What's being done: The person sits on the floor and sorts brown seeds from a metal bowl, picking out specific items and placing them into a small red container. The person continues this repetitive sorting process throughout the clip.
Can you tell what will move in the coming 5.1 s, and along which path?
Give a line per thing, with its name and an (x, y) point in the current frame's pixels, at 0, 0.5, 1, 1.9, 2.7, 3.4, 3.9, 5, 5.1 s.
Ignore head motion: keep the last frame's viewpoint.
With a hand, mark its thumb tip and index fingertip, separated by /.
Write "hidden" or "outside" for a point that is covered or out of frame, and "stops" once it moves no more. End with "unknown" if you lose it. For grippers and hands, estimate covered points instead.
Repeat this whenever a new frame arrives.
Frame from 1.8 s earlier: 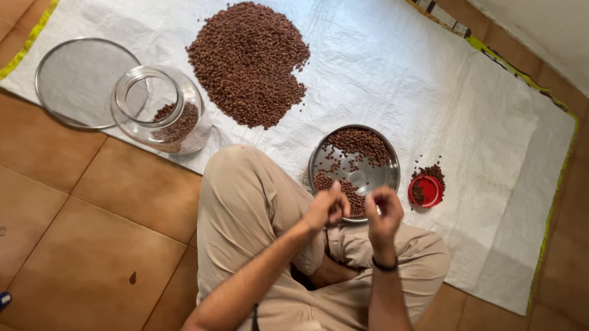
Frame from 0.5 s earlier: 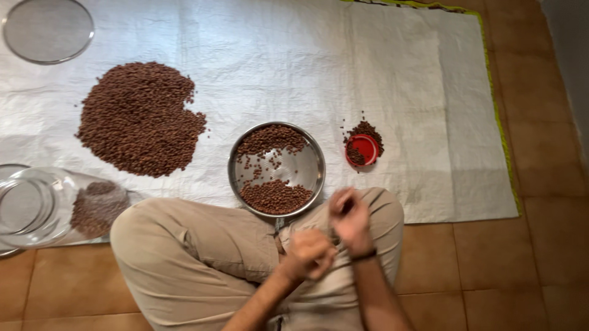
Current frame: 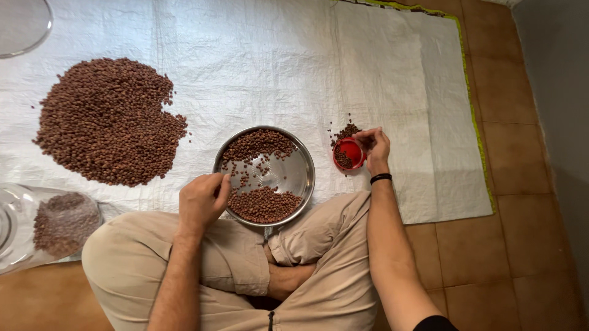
left hand: (227, 176)/(224, 182) (216, 185)/(215, 181) (217, 186)/(221, 183) (226, 185)/(232, 174) (229, 180)/(235, 174) (212, 158)/(221, 166) (216, 181)/(218, 178) (225, 183)/(223, 180) (226, 179)/(223, 177)
right hand: (382, 128)/(368, 134) (360, 132)/(354, 134) (271, 177)/(267, 168) (266, 174)/(263, 173) (279, 174)/(277, 172) (259, 176)/(256, 175) (248, 188)/(245, 185) (241, 194)/(239, 191) (242, 195)/(239, 191)

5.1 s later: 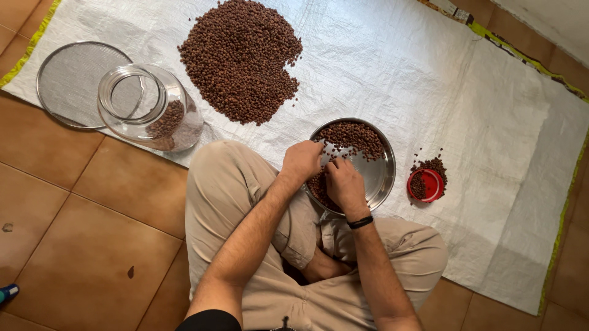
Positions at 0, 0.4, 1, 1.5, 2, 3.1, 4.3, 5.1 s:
left hand: (320, 155)/(317, 153) (334, 138)/(330, 160) (333, 150)/(329, 155) (322, 146)/(318, 145) (316, 160)/(317, 161) (340, 145)/(338, 167) (297, 117)/(304, 133) (312, 146)/(315, 144)
right hand: (329, 175)/(329, 170) (339, 165)/(339, 163) (338, 169)/(335, 158) (341, 168)/(333, 159) (330, 172)/(330, 168) (345, 161)/(343, 157) (331, 168)/(323, 157) (350, 160)/(345, 147)

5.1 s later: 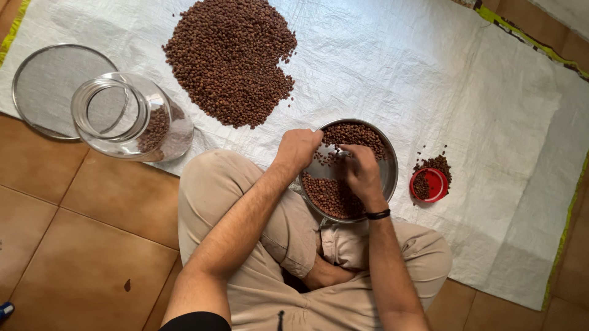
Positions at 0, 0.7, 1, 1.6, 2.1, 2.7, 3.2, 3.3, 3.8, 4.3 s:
left hand: (308, 143)/(312, 141) (310, 149)/(313, 145) (310, 145)/(313, 142) (317, 144)/(318, 143) (317, 119)/(318, 132) (312, 146)/(314, 147) (318, 116)/(318, 126) (318, 120)/(318, 133) (314, 141)/(316, 140) (316, 150)/(315, 143)
right hand: (349, 159)/(343, 146) (329, 148)/(331, 144) (334, 148)/(337, 147) (327, 149)/(327, 142) (326, 150)/(328, 146) (333, 149)/(329, 137) (325, 148)/(327, 142) (324, 148)/(326, 143) (324, 151)/(326, 144) (334, 148)/(334, 147)

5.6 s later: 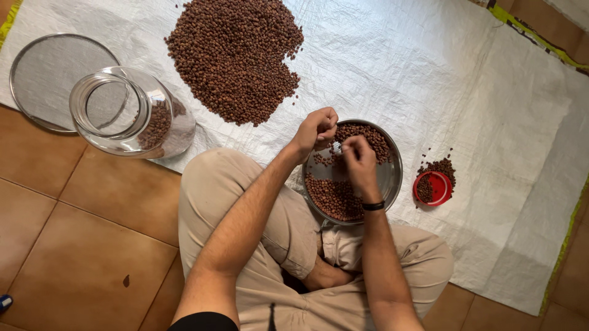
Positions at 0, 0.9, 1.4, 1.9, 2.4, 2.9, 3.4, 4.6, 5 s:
left hand: (328, 114)/(327, 127) (328, 144)/(330, 142) (342, 139)/(338, 141) (332, 144)/(332, 141) (326, 152)/(327, 148) (327, 147)/(328, 146) (329, 155)/(330, 148) (322, 147)/(324, 145) (317, 153)/(319, 153)
right hand: (345, 145)/(345, 144) (339, 153)/(342, 148) (352, 147)/(354, 146) (346, 161)/(345, 150) (337, 159)/(341, 154) (337, 161)/(340, 155) (369, 154)/(366, 154) (350, 165)/(350, 160) (350, 166)/(350, 157)

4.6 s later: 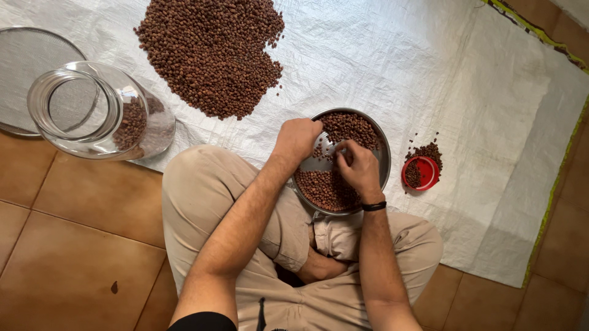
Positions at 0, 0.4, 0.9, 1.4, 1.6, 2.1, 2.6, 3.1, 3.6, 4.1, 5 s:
left hand: (310, 135)/(312, 133) (305, 141)/(307, 142) (306, 138)/(309, 134) (303, 139)/(304, 139) (305, 145)/(308, 144) (309, 149)/(311, 146) (325, 123)/(328, 136) (304, 145)/(307, 146) (346, 148)/(344, 162) (345, 129)/(350, 145) (306, 132)/(306, 127)
right hand: (340, 153)/(339, 148) (340, 154)/(340, 145) (342, 147)/(340, 149) (322, 155)/(321, 146) (331, 155)/(330, 146) (327, 154)/(327, 145) (326, 155)/(329, 151) (352, 140)/(347, 143) (360, 148)/(354, 145) (372, 147)/(370, 142) (351, 156)/(345, 152)

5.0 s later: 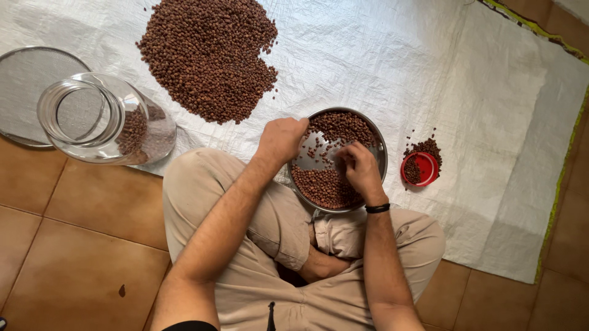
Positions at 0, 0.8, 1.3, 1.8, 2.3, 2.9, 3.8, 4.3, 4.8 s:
left hand: (299, 135)/(299, 130) (307, 152)/(307, 154) (330, 130)/(318, 149) (325, 128)/(323, 143) (315, 110)/(316, 129) (310, 113)/(317, 116) (313, 117)/(320, 119) (316, 118)/(322, 120) (327, 120)/(323, 148)
right hand: (344, 156)/(338, 153) (339, 154)/(340, 151) (329, 153)/(330, 149) (328, 153)/(330, 152) (333, 153)/(329, 141) (315, 155)/(311, 134) (311, 155)/(307, 142) (293, 163)/(293, 152) (332, 146)/(338, 130)

